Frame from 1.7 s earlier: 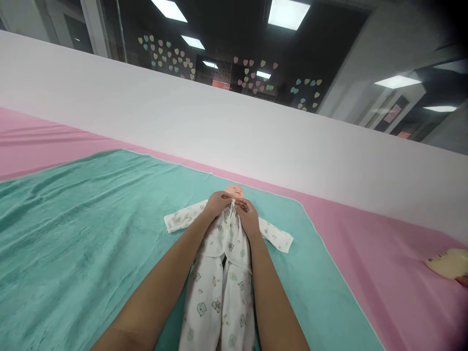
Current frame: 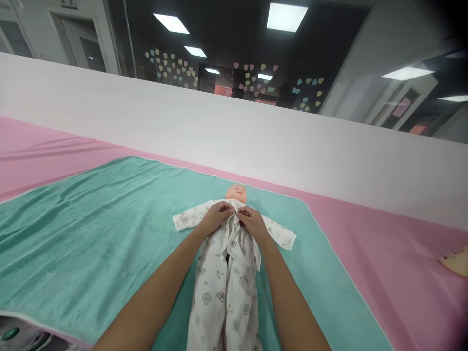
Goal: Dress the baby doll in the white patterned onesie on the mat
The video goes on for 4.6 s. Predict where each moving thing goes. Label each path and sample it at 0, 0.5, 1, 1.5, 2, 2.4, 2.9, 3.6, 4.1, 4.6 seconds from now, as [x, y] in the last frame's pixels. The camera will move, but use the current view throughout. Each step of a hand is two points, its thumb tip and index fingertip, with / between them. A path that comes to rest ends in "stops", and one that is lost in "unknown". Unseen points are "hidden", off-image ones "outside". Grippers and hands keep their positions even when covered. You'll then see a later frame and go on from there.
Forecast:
left hand: [233, 209]/[234, 211] [233, 210]/[235, 211] [233, 210]/[233, 212] [231, 214]/[232, 212] [232, 213]/[232, 210] [232, 211]/[232, 211] [227, 224]/[232, 224] [231, 226]/[230, 232] stops
right hand: [238, 213]/[237, 214] [239, 213]/[238, 215] [240, 213]/[237, 216] [235, 217]/[238, 214] [238, 213]/[238, 213] [236, 216]/[236, 212] [233, 241]/[230, 230] [237, 231]/[234, 232] stops

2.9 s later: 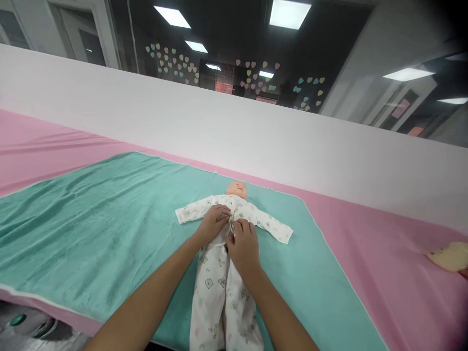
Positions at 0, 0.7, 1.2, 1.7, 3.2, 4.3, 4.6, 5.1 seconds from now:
left hand: [227, 217]/[232, 217] [232, 218]/[231, 224] [232, 220]/[231, 223] [231, 219]/[232, 226] [229, 221]/[232, 228] [228, 219]/[235, 209] [227, 217]/[237, 210] [224, 215]/[232, 205]
right hand: [233, 232]/[230, 222] [237, 223]/[234, 225] [238, 223]/[236, 224] [238, 224]/[236, 223] [235, 227]/[234, 221] [236, 227]/[228, 222] [238, 227]/[231, 220] [235, 227]/[233, 212]

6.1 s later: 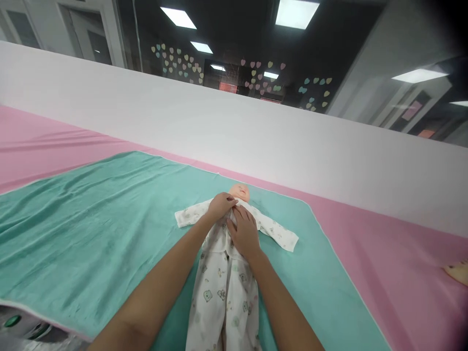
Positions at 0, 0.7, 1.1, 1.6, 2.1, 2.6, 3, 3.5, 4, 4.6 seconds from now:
left hand: [236, 202]/[234, 207] [232, 200]/[236, 203] [235, 200]/[233, 207] [235, 203]/[235, 206] [235, 201]/[237, 201] [231, 199]/[238, 200] [228, 198]/[236, 201] [205, 209]/[204, 204] [175, 212]/[179, 209] [181, 258]/[183, 252]
right hand: [230, 220]/[232, 207] [231, 219]/[233, 206] [230, 218]/[234, 209] [231, 219]/[233, 208] [231, 219]/[233, 207] [231, 219]/[234, 207] [242, 215]/[240, 208] [266, 228]/[268, 220] [291, 238]/[292, 234] [270, 273]/[265, 270]

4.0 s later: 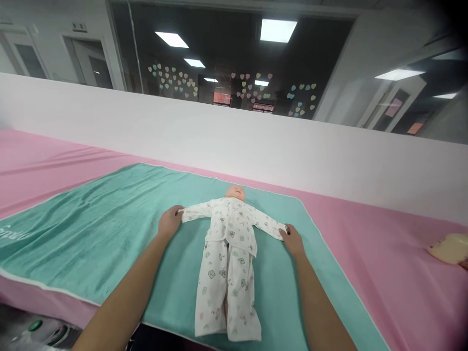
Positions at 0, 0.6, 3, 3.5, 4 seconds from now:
left hand: [180, 212]/[183, 210] [188, 246]/[189, 243] unknown
right hand: [282, 228]/[284, 226] [261, 255]/[259, 254] unknown

